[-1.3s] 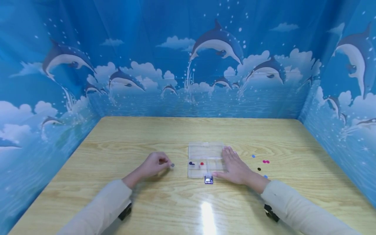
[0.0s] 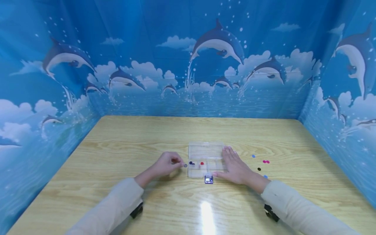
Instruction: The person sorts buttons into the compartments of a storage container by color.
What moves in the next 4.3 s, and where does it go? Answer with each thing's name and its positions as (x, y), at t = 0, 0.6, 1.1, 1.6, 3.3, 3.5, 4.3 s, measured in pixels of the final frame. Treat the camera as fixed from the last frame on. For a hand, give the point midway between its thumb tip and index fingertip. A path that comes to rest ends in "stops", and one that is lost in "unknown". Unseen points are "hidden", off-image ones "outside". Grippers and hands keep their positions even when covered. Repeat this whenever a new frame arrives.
gray button: (185, 166) (191, 167) (194, 169) (194, 172) stops
left hand: (183, 166) (189, 168) (191, 170) (191, 169) (168, 162) (166, 162) (160, 164)

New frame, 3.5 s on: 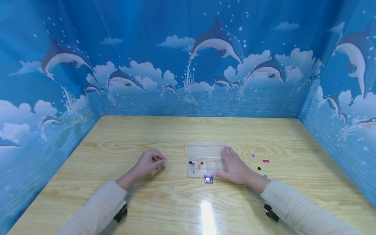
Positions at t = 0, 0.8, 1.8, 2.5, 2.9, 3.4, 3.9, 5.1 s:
gray button: (156, 168) (156, 168) (157, 168) (157, 168) (158, 168) (159, 166) (162, 165) (170, 165)
left hand: (165, 162) (159, 164) (156, 168) (156, 169) (156, 169) (157, 166) (159, 165) (167, 164)

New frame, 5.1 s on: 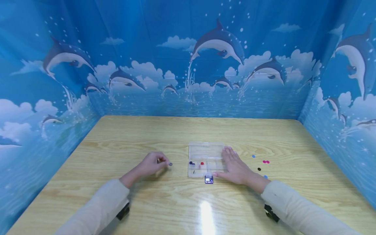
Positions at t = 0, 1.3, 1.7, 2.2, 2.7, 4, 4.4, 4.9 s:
gray button: (170, 164) (187, 166) (191, 166) (197, 172) stops
left hand: (167, 164) (185, 166) (188, 167) (192, 168) (195, 157) (196, 161) stops

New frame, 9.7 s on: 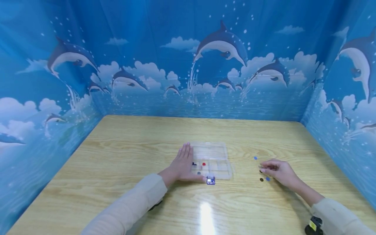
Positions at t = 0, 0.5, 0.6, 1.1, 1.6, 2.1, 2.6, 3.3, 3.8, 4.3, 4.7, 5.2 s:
black button: (261, 171) (261, 171) (261, 171) (261, 170) (261, 170) (261, 169) (260, 168) (256, 165) (250, 162) (243, 161) (238, 160) (231, 159)
right hand: (261, 168) (260, 170) (260, 171) (260, 171) (261, 171) (262, 169) (263, 168) (257, 165) (251, 162) (245, 160) (240, 160) (233, 158)

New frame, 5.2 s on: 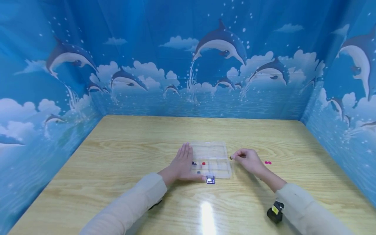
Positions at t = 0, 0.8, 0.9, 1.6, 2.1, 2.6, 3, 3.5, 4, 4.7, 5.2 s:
black button: (231, 158) (222, 156) (221, 156) (215, 159) (214, 160) (213, 168) stops
right hand: (233, 157) (224, 157) (223, 157) (217, 159) (216, 160) (216, 159) (219, 159) (224, 158) (229, 159) (239, 161) (245, 162)

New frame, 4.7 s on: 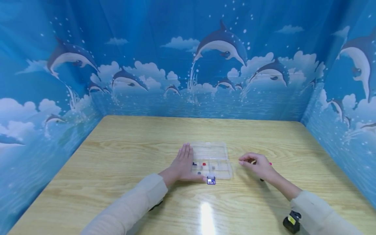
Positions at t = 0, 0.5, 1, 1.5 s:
right hand: (240, 161) (246, 162) (251, 165) (255, 168)

